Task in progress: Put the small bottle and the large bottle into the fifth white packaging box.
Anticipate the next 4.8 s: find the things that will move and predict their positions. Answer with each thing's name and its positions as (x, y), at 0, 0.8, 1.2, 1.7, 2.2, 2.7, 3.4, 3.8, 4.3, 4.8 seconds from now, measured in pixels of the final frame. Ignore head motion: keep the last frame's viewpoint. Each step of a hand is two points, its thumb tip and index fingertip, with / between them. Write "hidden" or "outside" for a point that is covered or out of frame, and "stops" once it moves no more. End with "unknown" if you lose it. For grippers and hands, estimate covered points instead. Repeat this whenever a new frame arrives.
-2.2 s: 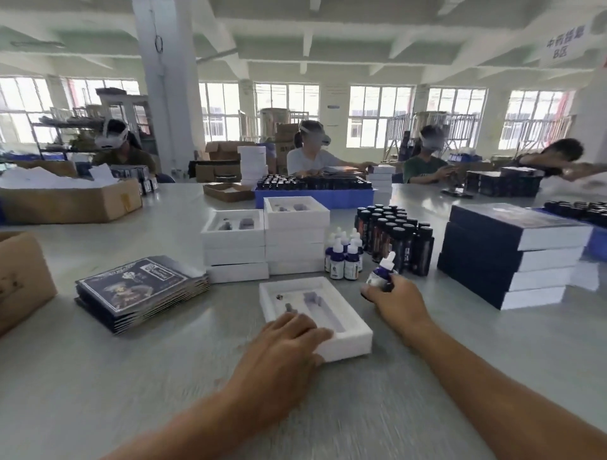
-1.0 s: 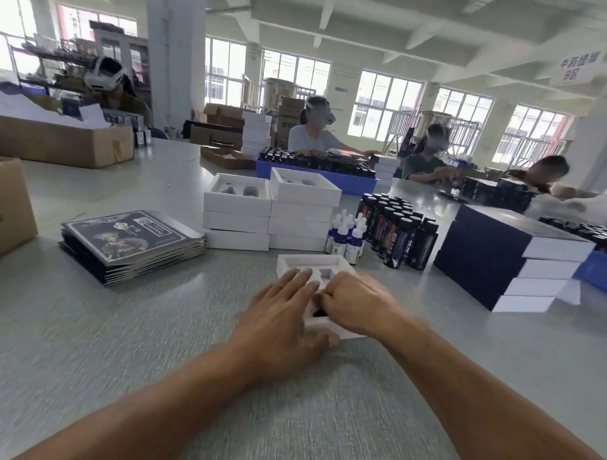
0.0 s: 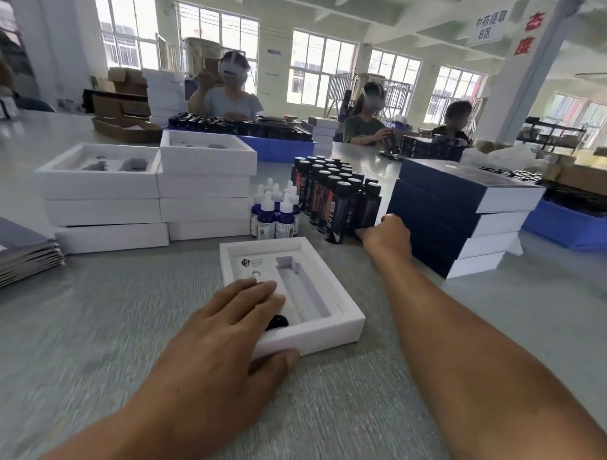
white foam tray: (289, 294) (288, 294) (283, 297) (264, 297) (255, 306) (196, 330) (85, 377) (158, 368) (350, 357) (381, 337)
tall black bottle: (368, 209) (370, 211) (358, 213) (280, 290) (248, 310) (135, 333) outside hidden hidden hidden
navy printed box sleeve: (19, 237) (19, 237) (19, 237) (19, 237) (19, 237) (19, 237) (19, 269) (49, 289) (169, 308) (205, 305)
left hand: (297, 357)/(290, 280) (302, 363)/(295, 308) (298, 351)/(287, 284) (297, 355)/(286, 289) (321, 353)/(289, 305) outside outside outside (58, 285)/(33, 285) (120, 315)/(110, 272)
right hand: (361, 232)/(372, 231) (358, 230)/(371, 227) (354, 225)/(368, 219) (283, 296)/(293, 278) (293, 315)/(269, 288) unknown

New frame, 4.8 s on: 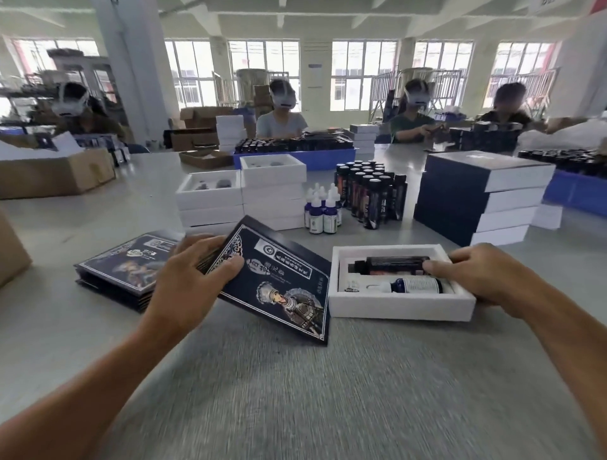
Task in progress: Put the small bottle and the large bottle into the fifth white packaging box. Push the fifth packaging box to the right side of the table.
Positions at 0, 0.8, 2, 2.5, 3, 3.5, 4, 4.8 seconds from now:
white foam tray: (398, 283) (406, 264) (381, 282) (387, 285) (377, 295) hidden hidden (521, 139)
navy printed box sleeve: (275, 280) (262, 277) (261, 277) (264, 279) (282, 286) (310, 288) (329, 285) (485, 146)
left hand: (243, 255)/(234, 238) (222, 249)/(219, 251) (222, 256)/(219, 253) (223, 261)/(223, 263) (256, 271)/(244, 252) (289, 281)/(272, 254) (306, 279)/(301, 249) (318, 284)/(320, 260)
right hand: (418, 266)/(433, 279) (445, 249)/(442, 247) (413, 271)/(411, 261) (421, 274)/(414, 260) (389, 264)/(390, 276) (355, 275)/(350, 283) (374, 269)/(383, 263) (531, 127)/(555, 127)

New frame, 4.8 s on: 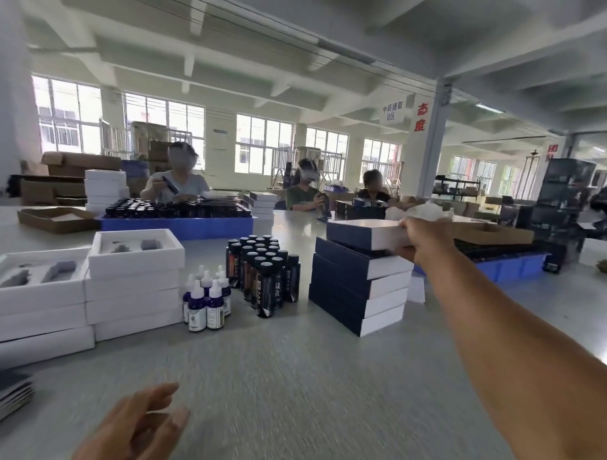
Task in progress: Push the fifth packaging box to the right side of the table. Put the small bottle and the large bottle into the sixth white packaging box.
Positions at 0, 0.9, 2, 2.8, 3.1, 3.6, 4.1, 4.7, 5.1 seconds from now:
navy printed box sleeve: (362, 233) (347, 238) stops
white foam tray: (136, 250) (136, 250) (146, 251) (154, 397) (142, 415) (125, 415) (126, 408) (209, 382) (212, 383)
small blue dropper bottle: hidden (207, 313) (204, 304) (217, 302) (151, 346) (114, 451) (122, 442) (196, 416) (196, 416)
left hand: (181, 433)/(185, 393) (189, 423)/(187, 400) (125, 266)/(124, 222) outside outside/(113, 385) outside/(97, 395) outside/(123, 389) outside/(209, 412) outside/(206, 419)
right hand: (394, 224)/(410, 225) (370, 238)/(375, 271) (207, 314)/(222, 305) (212, 314)/(219, 314) (150, 354)/(168, 340) (88, 441)/(96, 435) (95, 453)/(111, 435) (246, 302)/(275, 301) (259, 301)/(274, 305)

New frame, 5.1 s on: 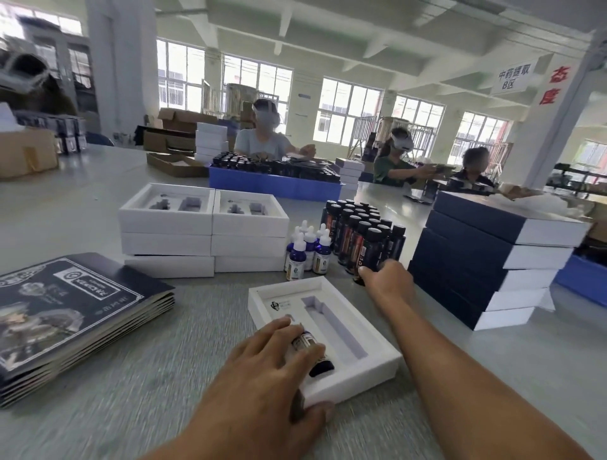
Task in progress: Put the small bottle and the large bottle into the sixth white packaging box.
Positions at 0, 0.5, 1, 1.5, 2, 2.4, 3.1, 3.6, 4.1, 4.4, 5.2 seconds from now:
white foam tray: (322, 337) (320, 336) (305, 335) (304, 340) (304, 353) (301, 363) (275, 385) (280, 385) (402, 369) (389, 376) (388, 374)
tall black bottle: (369, 253) (365, 254) (323, 325) (323, 328) (312, 334) (303, 346) (414, 392) stops
navy printed box sleeve: (66, 308) (66, 308) (66, 308) (66, 308) (66, 308) (81, 303) (72, 306) (95, 314) (278, 395) (289, 440) (307, 443)
left hand: (333, 427)/(321, 370) (336, 406)/(326, 325) (336, 403)/(324, 328) (336, 404)/(326, 331) (326, 373)/(314, 333) (72, 254)/(47, 259) (42, 270)/outside (58, 270)/(10, 231) (210, 359)/(206, 325) (224, 376)/(215, 341) (245, 395)/(223, 375)
right hand: (361, 267)/(375, 275) (358, 258)/(368, 271) (325, 318)/(327, 306) (321, 332)/(327, 305) (327, 358)/(332, 336) (322, 366)/(322, 338) (300, 389)/(312, 331) (295, 387)/(317, 325) (416, 356)/(462, 395) (410, 360)/(447, 392) (408, 357)/(453, 398)

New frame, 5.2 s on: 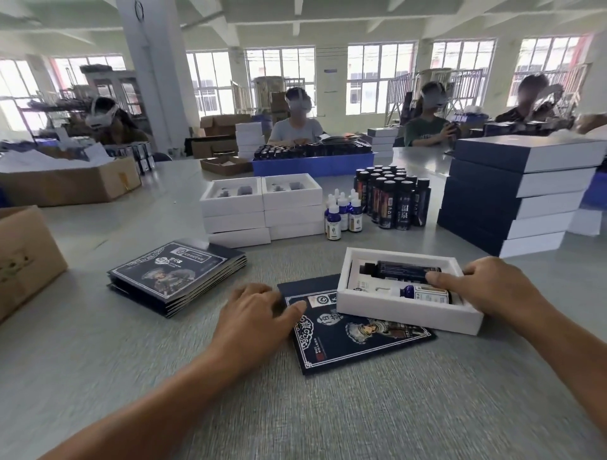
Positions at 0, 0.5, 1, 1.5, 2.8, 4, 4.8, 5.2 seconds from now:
white foam tray: (410, 289) (404, 280) (416, 295) (417, 251) (406, 265) (419, 281) (398, 264) (396, 265)
navy printed box sleeve: (346, 325) (376, 316) (303, 308) (290, 280) (276, 274) (288, 260) (253, 276) (255, 280)
left hand: (302, 300)/(287, 296) (335, 297)/(320, 267) (267, 284)/(260, 272) (250, 276)/(248, 276) (227, 270)/(228, 264) (244, 248)/(241, 236) (208, 262)/(210, 254) (208, 263)/(210, 254)
right hand: (423, 274)/(465, 301) (426, 270)/(458, 300) (445, 272)/(446, 270) (468, 250)/(471, 249) (449, 265)/(448, 260) (455, 265)/(456, 267) (447, 250)/(451, 253) (448, 252)/(454, 255)

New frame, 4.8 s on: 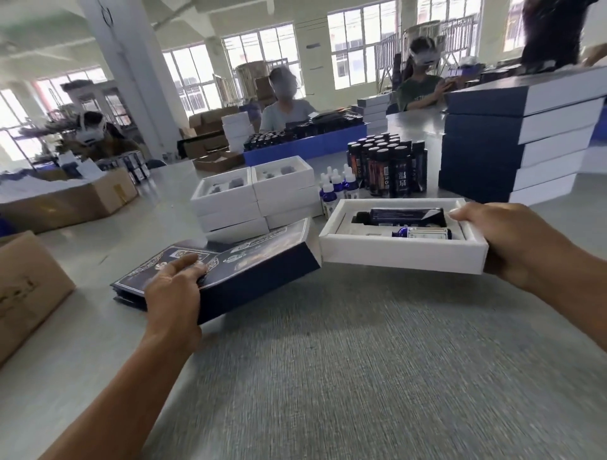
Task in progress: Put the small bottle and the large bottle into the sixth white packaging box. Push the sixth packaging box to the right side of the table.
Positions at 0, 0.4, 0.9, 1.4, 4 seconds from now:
white foam tray: (403, 234) (401, 235) (391, 263) (425, 268) (562, 61)
navy printed box sleeve: (254, 268) (256, 271) (269, 283) (293, 288) (497, 72)
left hand: (204, 262)/(204, 253) (203, 262)/(204, 253) (210, 269)/(210, 257) (227, 272)/(235, 266) unknown
right hand: (446, 212)/(451, 214) (448, 214)/(455, 216) (422, 244)/(426, 243) (443, 249)/(438, 242) unknown

